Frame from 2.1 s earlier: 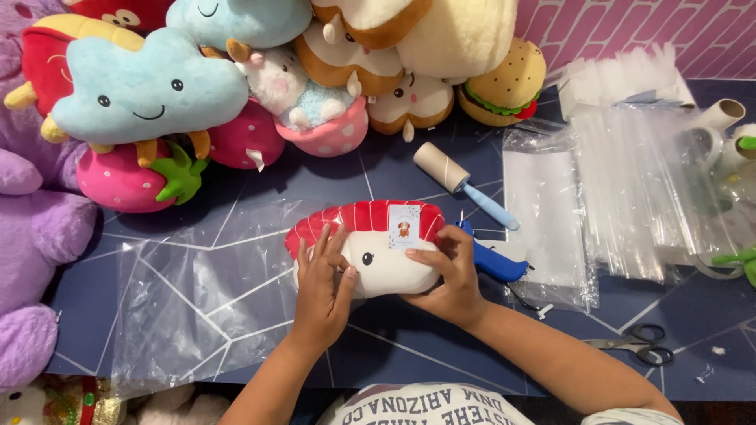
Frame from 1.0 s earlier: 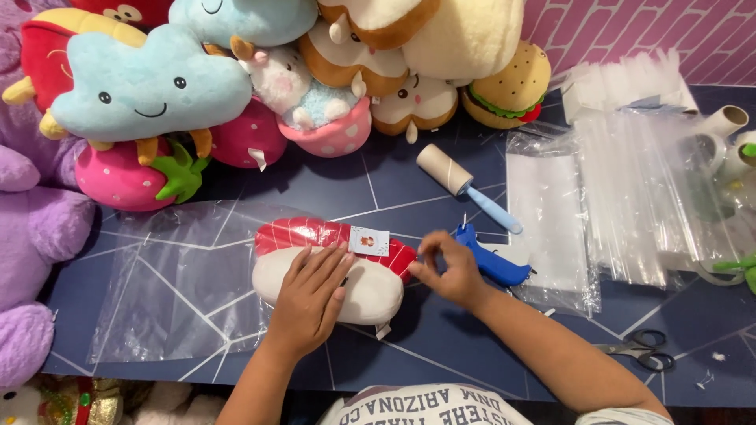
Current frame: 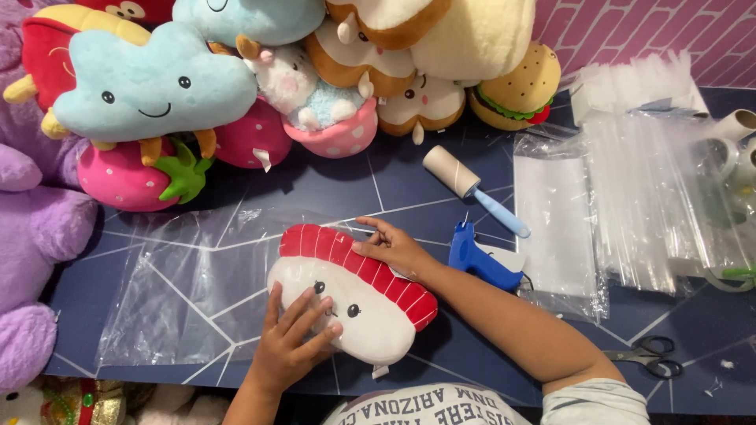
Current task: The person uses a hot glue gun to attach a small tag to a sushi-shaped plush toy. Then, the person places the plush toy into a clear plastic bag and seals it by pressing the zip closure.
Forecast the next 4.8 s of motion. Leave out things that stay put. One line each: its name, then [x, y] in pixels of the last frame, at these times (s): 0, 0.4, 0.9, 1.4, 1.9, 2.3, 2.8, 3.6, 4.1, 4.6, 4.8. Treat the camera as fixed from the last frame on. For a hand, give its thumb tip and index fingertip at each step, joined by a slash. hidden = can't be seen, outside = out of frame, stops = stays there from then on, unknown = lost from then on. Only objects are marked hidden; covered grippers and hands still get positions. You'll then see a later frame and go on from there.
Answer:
red and white sushi plush toy: [352, 292] [360, 301] [371, 306] [370, 306] [369, 301] [350, 297] [346, 288] [310, 281] [304, 279] stops
clear plastic bag: [224, 287] [238, 290] [253, 290] [274, 294] [280, 304] [274, 297] [286, 283] [298, 285] [313, 285] stops
left hand: [343, 342]/[338, 326] [353, 361]/[332, 321] [371, 368]/[362, 325] [398, 373]/[394, 330] [403, 367]/[398, 328] [398, 361]/[391, 324] [408, 350]/[407, 313] [434, 385]/[443, 335] [343, 316]/[334, 280] [277, 287]/[247, 263] [279, 288]/[261, 255]
right hand: [356, 246]/[356, 222] [393, 254]/[364, 250] [390, 272]/[383, 243] [387, 265]/[381, 242] [402, 258]/[382, 253] [399, 261]/[386, 257] [403, 270]/[395, 236] [389, 281]/[387, 235] [377, 269]/[393, 227] [437, 258]/[479, 260] [402, 280]/[392, 266]

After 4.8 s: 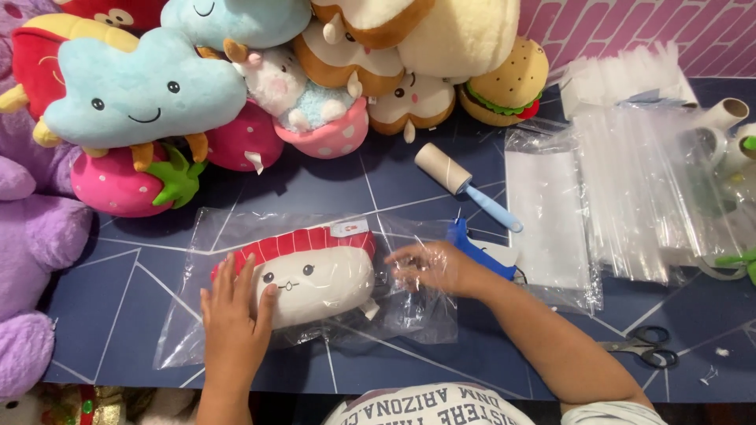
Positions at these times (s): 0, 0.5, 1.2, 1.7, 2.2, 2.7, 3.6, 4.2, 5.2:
red and white sushi plush toy: [294, 277] [289, 284] [267, 276] [270, 269] [273, 267] [294, 250] [356, 247] [359, 240] [350, 238]
clear plastic bag: [310, 283] [311, 286] [309, 287] [326, 267] [328, 266] [329, 205] [373, 288] [374, 281] [365, 279]
left hand: [272, 289]/[254, 257] [272, 292]/[260, 262] [287, 297]/[265, 263] [258, 252]/[250, 230] [353, 211]/[330, 227] [296, 160]/[292, 157] [295, 309]/[309, 293] [410, 326]/[417, 280] [339, 286]/[308, 242]
right hand: [395, 278]/[385, 264] [362, 296]/[368, 247] [348, 288]/[352, 241] [481, 290]/[486, 319] [394, 330]/[380, 308] [418, 210]/[401, 205] [462, 260]/[448, 246] [393, 154]/[399, 144] [399, 262]/[410, 230]

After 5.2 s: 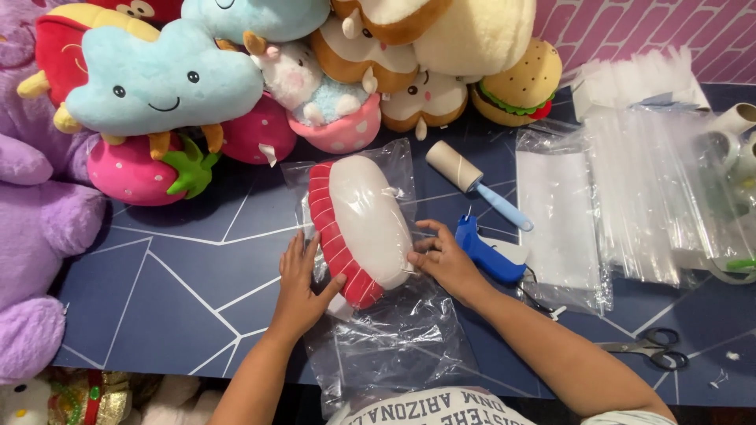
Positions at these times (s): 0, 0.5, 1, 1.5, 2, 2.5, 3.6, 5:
clear plastic bag: [374, 272] [370, 267] [372, 269] [374, 271] [377, 269] [375, 268] [389, 265] [369, 264]
left hand: [349, 276]/[319, 233] [349, 282]/[360, 262] [322, 374]/[350, 358] [350, 368]/[350, 363] [353, 364]/[361, 358] [380, 158]/[386, 153] [391, 142]/[393, 123] [348, 382]/[363, 361]
right hand: [408, 256]/[419, 225] [422, 238]/[417, 223] [478, 322]/[449, 301] [428, 265]/[427, 243] [442, 274]/[445, 242] [467, 334]/[467, 278] [507, 308]/[492, 282] [474, 346]/[456, 341]

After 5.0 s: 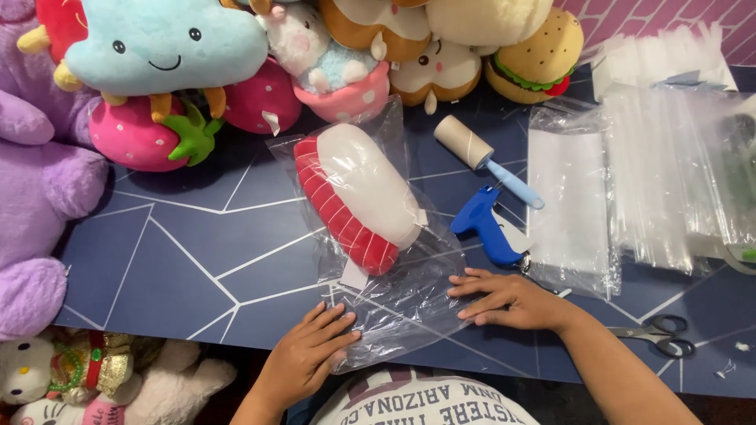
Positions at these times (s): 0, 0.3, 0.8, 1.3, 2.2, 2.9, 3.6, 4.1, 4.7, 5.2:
clear plastic bag: [371, 236] [370, 234] [367, 226] [367, 226] [368, 222] stops
left hand: [345, 352]/[361, 333] [366, 365]/[360, 330] [337, 339]/[354, 326] [338, 319]/[340, 323] [328, 322]/[332, 324] [318, 311]/[327, 312] [317, 309]/[321, 312] [319, 305]/[320, 306] [315, 301]/[317, 301] [317, 309]/[317, 307]
right hand: [474, 322]/[456, 317] [470, 323]/[457, 315] [473, 290]/[459, 288] [468, 271]/[458, 279] [475, 265]/[460, 271] stops

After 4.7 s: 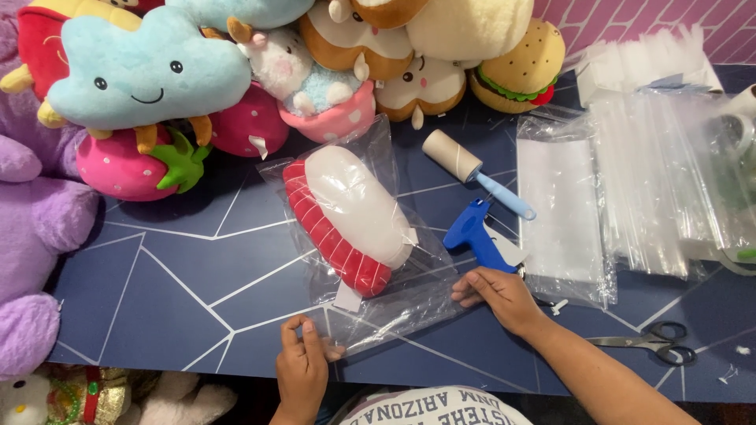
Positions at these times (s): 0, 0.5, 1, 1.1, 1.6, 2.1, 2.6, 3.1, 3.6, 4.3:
left hand: [311, 325]/[314, 324] [314, 334]/[314, 330] [331, 343]/[317, 336] [332, 343]/[322, 338] [340, 350]/[352, 344] [331, 353]/[353, 327] [330, 354]/[355, 333] [355, 356]/[373, 349] [362, 361]/[383, 334] [366, 357]/[381, 332]
right hand: [470, 277]/[455, 288] [470, 276]/[455, 288] [463, 285]/[458, 282] [461, 283]/[457, 276] [459, 286]/[453, 278] [456, 289]/[442, 286] [458, 290]/[444, 280] [446, 315]/[428, 305] [443, 312]/[424, 300] [443, 312]/[423, 297]

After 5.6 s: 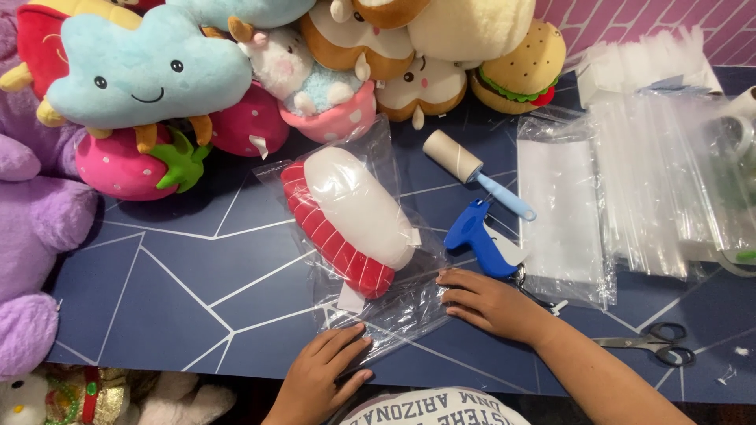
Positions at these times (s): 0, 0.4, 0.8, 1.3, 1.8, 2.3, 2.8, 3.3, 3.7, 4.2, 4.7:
left hand: [370, 372]/[369, 340] [363, 370]/[362, 348] [353, 359]/[358, 354] [346, 351]/[354, 349] [344, 348]/[352, 338] [351, 355]/[353, 343] [339, 347]/[339, 344] [336, 343]/[335, 348] [339, 341]/[337, 326] [341, 353]/[345, 338] [336, 354]/[345, 337]
right hand: [450, 313]/[439, 301] [453, 324]/[447, 308] [454, 316]/[451, 311] [452, 308]/[445, 302] [454, 300]/[444, 291] [454, 302]/[446, 299] [453, 296]/[448, 297] [453, 282]/[445, 276] [450, 286]/[441, 279] [454, 293]/[441, 290] [454, 291]/[442, 293]

